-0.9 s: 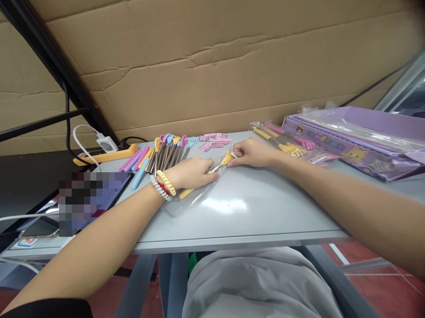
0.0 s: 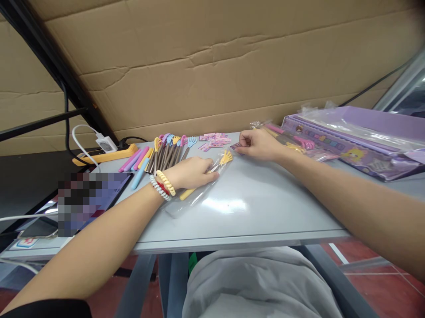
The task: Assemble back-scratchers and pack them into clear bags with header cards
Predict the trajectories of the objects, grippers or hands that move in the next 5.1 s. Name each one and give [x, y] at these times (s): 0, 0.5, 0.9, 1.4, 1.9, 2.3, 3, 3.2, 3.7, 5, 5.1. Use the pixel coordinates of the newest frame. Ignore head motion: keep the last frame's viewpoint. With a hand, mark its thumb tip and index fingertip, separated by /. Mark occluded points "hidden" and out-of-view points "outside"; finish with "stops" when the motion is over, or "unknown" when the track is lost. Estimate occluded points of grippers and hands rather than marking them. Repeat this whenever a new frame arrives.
yellow back-scratcher in clear bag: [205, 177] [205, 177] [205, 177] [205, 177] [205, 177] [205, 177] [204, 177] [204, 178] [205, 178] [208, 166] [209, 166]
purple header card: [236, 147] [240, 149] [241, 145] [240, 144] [239, 144] [237, 144] [235, 141] [234, 143] [236, 144] [253, 129] [255, 122]
left hand: [219, 174]/[208, 176] [219, 174]/[208, 176] [220, 175]/[208, 176] [219, 174]/[208, 176] [219, 174]/[208, 176] [219, 175]/[208, 176] [219, 175]/[207, 176] [219, 175]/[207, 176] [220, 176]/[208, 176] [212, 169]/[205, 171] [212, 169]/[205, 171]
right hand: [237, 150]/[248, 147] [242, 148]/[242, 140] [246, 145]/[239, 134] [242, 148]/[236, 136] [243, 143]/[241, 136] [241, 145]/[240, 144] [236, 145]/[244, 145] [231, 149]/[242, 146] [232, 149]/[241, 142] [251, 129]/[254, 129] [253, 124]/[255, 125]

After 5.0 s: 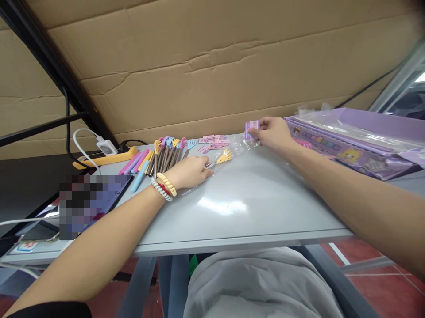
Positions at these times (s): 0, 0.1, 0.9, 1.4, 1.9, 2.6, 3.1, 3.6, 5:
purple header card: [252, 131] [253, 124] [241, 136] [245, 132] [246, 133] [250, 125] [245, 135] [248, 135] [246, 139]
right hand: [249, 131]/[253, 131] [251, 126]/[253, 127] [240, 134]/[246, 138] [245, 135]/[249, 138] [246, 130]/[252, 125] [251, 123]/[253, 123] [243, 131]/[243, 131] [247, 127]/[247, 131] [240, 141]/[245, 134]

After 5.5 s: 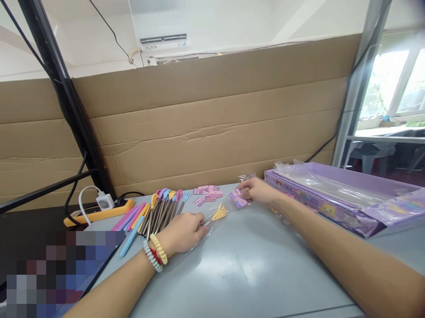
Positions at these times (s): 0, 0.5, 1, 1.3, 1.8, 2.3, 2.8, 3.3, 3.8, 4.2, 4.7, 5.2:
yellow back-scratcher in clear bag: [205, 226] [205, 227] [204, 227] [205, 227] [204, 226] [205, 227] [204, 227] [204, 228] [205, 228] [206, 227] [206, 226] [196, 225]
purple header card: [239, 199] [235, 199] [233, 200] [232, 200] [233, 201] [231, 201] [229, 201] [230, 200] [231, 200] [231, 202] [230, 199] [217, 180]
left hand: [206, 227]/[201, 231] [207, 227]/[201, 231] [206, 228]/[201, 232] [207, 228]/[201, 231] [207, 228]/[201, 232] [206, 228]/[200, 232] [206, 228]/[200, 232] [207, 228]/[200, 232] [208, 229]/[200, 234] [208, 229]/[201, 234] [208, 229]/[201, 235] [204, 213]/[196, 220]
right hand: [242, 199]/[236, 195] [240, 201]/[234, 197] [242, 208]/[234, 205] [240, 207]/[235, 202] [241, 201]/[234, 200] [240, 200]/[235, 199] [233, 197]/[232, 198] [231, 204]/[236, 206] [229, 203]/[238, 207] [233, 209]/[235, 209] [227, 201]/[238, 206] [222, 199]/[227, 187]

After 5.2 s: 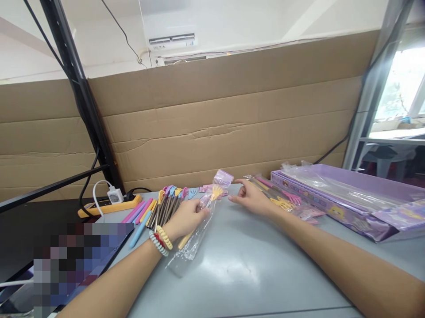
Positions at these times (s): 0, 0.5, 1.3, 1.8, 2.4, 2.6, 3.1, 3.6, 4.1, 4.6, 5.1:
yellow back-scratcher in clear bag: [201, 221] [192, 208] [216, 196] [226, 187] [241, 199] [249, 204] [265, 206] [281, 194] [278, 196] [275, 198] [275, 198]
purple header card: [223, 178] [184, 160] [225, 161] [249, 157] [281, 189] [279, 202] [296, 212] [299, 212] [302, 212] stops
left hand: [210, 210]/[202, 217] [195, 186]/[192, 196] [219, 203]/[219, 198] [217, 205]/[220, 195] [215, 214]/[214, 192] [215, 222]/[217, 194] [213, 207]/[213, 197] [216, 218]/[216, 212] [215, 214]/[215, 211] [212, 215]/[212, 212] [205, 219]/[202, 209]
right hand: [228, 197]/[232, 186] [207, 260]/[196, 210] [212, 217]/[210, 222] [219, 207]/[213, 207] [218, 225]/[203, 219] [218, 225]/[204, 220] [222, 203]/[210, 198] [252, 186]/[251, 186] [254, 182]/[258, 180] [237, 176]/[242, 172] [228, 213]/[226, 199]

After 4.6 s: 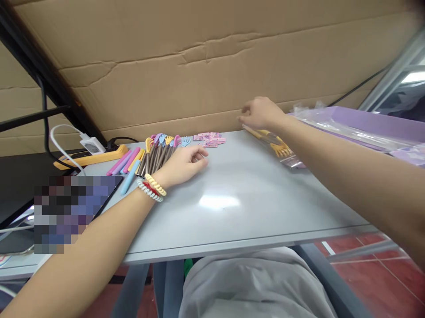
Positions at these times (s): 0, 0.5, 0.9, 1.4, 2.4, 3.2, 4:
metal rod with yellow claw: hidden hidden hidden hidden hidden [194, 167] [180, 175]
pile of pink header cards: [209, 140] [209, 140] [209, 140] [209, 140] [209, 140] [209, 140] [200, 139]
left hand: [207, 162]/[208, 159] [200, 166]/[196, 158] [199, 166]/[195, 161] [157, 148]/[151, 148] [152, 146]/[148, 143] [202, 159]/[208, 157] [193, 157]/[198, 151]
right hand: [238, 120]/[244, 117] [224, 160]/[223, 147] [225, 165]/[223, 153] [227, 165]/[223, 154] [227, 164]/[225, 153] [215, 167]/[211, 148] [193, 148]/[197, 135]

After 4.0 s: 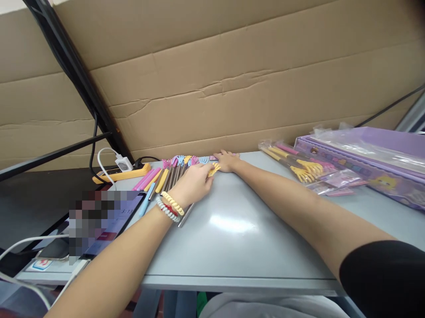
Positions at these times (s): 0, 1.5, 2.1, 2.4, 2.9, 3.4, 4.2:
pile of pink header cards: [216, 158] [232, 168] [230, 170] [230, 169] [237, 169] stops
left hand: [210, 177]/[215, 171] [216, 186]/[217, 180] [216, 188]/[217, 185] stops
right hand: [209, 167]/[213, 154] [230, 183]/[226, 170] [230, 178]/[231, 172] [234, 170]/[234, 174] [252, 156]/[250, 160] [254, 160]/[256, 161] [238, 173]/[245, 165]

